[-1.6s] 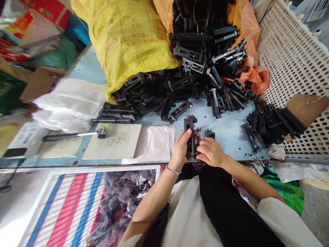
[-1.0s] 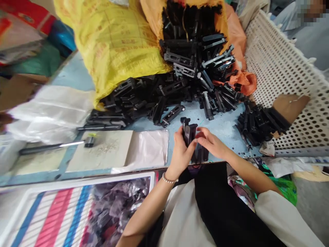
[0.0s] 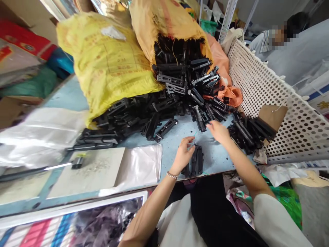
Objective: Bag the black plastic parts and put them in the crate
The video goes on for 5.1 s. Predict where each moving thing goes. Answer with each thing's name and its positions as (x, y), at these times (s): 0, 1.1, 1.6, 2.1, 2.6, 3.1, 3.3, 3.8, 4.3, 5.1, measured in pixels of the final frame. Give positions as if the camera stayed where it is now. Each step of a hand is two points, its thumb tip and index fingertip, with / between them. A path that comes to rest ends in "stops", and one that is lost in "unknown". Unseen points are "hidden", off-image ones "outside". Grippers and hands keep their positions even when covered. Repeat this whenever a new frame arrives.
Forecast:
black plastic part: hidden hidden hidden hidden hidden (200, 160) (184, 160) (175, 166) (165, 162) hidden
bunch of black plastic parts: (246, 133) (239, 138) (237, 138) (245, 138) (244, 139) (239, 140) stops
left hand: (193, 146)/(194, 138) (219, 132)/(222, 126) (217, 129)/(216, 122) (244, 127)/(244, 128) (242, 131)/(239, 131) (204, 152)/(202, 142) (188, 163)/(181, 146) (176, 158)/(178, 151) (166, 153)/(162, 148) (185, 145)/(186, 139)
right hand: (210, 124)/(212, 122) (245, 134)/(249, 131) (236, 146)/(243, 134) (234, 148)/(251, 139) (252, 147)/(255, 143) (208, 147)/(209, 150) (191, 148)/(194, 161) (185, 154)/(187, 167) (179, 161)/(182, 168) (193, 157)/(191, 145)

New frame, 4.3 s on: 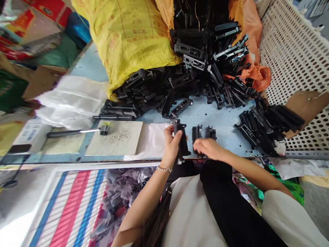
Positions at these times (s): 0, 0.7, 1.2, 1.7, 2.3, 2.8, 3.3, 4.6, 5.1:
black plastic part: (180, 140) hidden hidden (200, 137) stops
black plastic part: hidden (198, 126) (190, 137) (188, 136) stops
black plastic part: hidden hidden hidden hidden (218, 119) (201, 138) (196, 141) (190, 137) (182, 138)
left hand: (181, 132)/(177, 127) (203, 126)/(202, 121) (193, 131)/(197, 133) unknown
right hand: (194, 141)/(195, 148) (210, 138)/(208, 127) (196, 140)/(198, 143) (210, 108)/(212, 111) (224, 122)/(220, 119) (204, 135)/(207, 134) (203, 135)/(207, 131) (192, 155)/(199, 158) (211, 140)/(205, 132)

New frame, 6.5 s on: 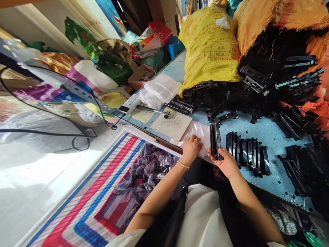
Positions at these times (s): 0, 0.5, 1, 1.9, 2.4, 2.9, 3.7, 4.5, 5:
black plastic part: (233, 145) (233, 145) (233, 145) (233, 145) (237, 149) (225, 145) (223, 143) (221, 140) (208, 133)
black plastic part: (215, 140) (208, 136) (207, 129) (209, 139) (169, 185) hidden hidden hidden hidden
clear plastic bag: (198, 137) (197, 136) (195, 134) (208, 134) (165, 194) hidden hidden hidden hidden
left hand: (199, 142)/(200, 142) (196, 136)/(195, 139) (186, 138)/(191, 137) (199, 157)/(210, 146) (173, 179)/(181, 173) unknown
right hand: (218, 149)/(215, 150) (211, 145)/(209, 144) (208, 137)/(208, 138) (210, 146)/(207, 147) (226, 145)/(218, 144) (232, 138)/(226, 137) (221, 151)/(215, 148) (217, 148)/(214, 147) (206, 142)/(205, 142)

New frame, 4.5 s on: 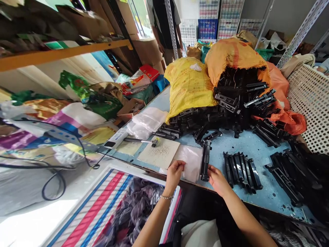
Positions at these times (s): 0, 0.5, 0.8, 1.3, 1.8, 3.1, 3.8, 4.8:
black plastic part: (232, 169) (232, 169) (232, 169) (232, 169) (232, 169) (223, 169) (209, 168) (202, 165)
black plastic part: (206, 160) (193, 155) (198, 158) (209, 159) (202, 175) hidden hidden hidden
clear plastic bag: (189, 162) (187, 156) (187, 160) (191, 160) (198, 169) hidden hidden hidden
clear plastic bag: hidden hidden hidden hidden hidden (187, 163) (188, 162) (201, 162)
left hand: (184, 165)/(184, 164) (182, 167)/(184, 166) (181, 166)/(185, 163) (183, 171)/(189, 158) (190, 183)/(201, 167) unknown
right hand: (205, 169)/(203, 169) (193, 165)/(193, 165) (198, 166)/(198, 167) (210, 170)/(208, 171) (206, 180)/(203, 183) (229, 175)/(227, 166) (211, 177)/(209, 180) (205, 174)/(206, 176)

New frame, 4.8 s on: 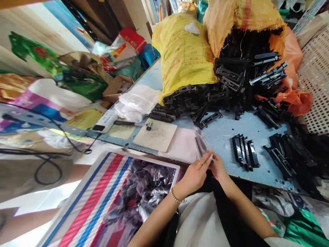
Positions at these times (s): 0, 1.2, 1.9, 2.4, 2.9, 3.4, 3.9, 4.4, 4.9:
black plastic part: (240, 151) (225, 153) (199, 154) (187, 155) hidden hidden hidden hidden hidden
black plastic part: (252, 154) (252, 154) (252, 154) (252, 154) (249, 153) (220, 150) (213, 149) (211, 150) (210, 150)
clear plastic bag: (184, 145) (189, 143) (190, 144) (186, 155) hidden hidden hidden hidden hidden
left hand: (199, 166)/(210, 153) (192, 148)/(192, 152) (184, 152)/(189, 142) (187, 181)/(195, 170) (178, 168)/(175, 175) (190, 145)/(188, 147) (189, 143)/(187, 145) (188, 143)/(185, 142) (190, 144)/(191, 145)
right hand: (205, 156)/(206, 158) (226, 160)/(229, 154) (201, 159)/(199, 160) (210, 165)/(205, 159) (252, 160)/(252, 158) (222, 157)/(220, 158) (215, 157)/(214, 157) (214, 157)/(213, 158) (212, 158)/(211, 158)

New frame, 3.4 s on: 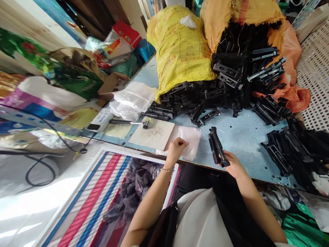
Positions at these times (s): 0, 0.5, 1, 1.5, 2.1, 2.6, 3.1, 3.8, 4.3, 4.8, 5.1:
black plastic part: (217, 147) (210, 146) (208, 147) (207, 148) (199, 148) (194, 148) (194, 146) (184, 156) hidden hidden hidden
black plastic part: (209, 117) (209, 117) (209, 117) (209, 117) (209, 117) (209, 117) (209, 117) (209, 117) (210, 118) (217, 148) (226, 155)
clear plastic bag: (187, 142) (187, 142) (187, 142) (187, 143) (188, 142) (187, 140) (190, 141) (183, 154) hidden hidden hidden
left hand: (187, 143)/(185, 145) (187, 141)/(185, 143) (185, 141)/(182, 139) (187, 142)/(189, 143) (185, 141)/(184, 143) (177, 142)/(181, 142) (186, 156)/(193, 144) (189, 180)/(197, 171) unknown
right hand: (219, 154)/(218, 155) (213, 154)/(212, 154) (211, 155)/(211, 156) (210, 155)/(209, 155) (202, 156)/(196, 157) (198, 154)/(192, 156) (198, 151)/(194, 151) unknown

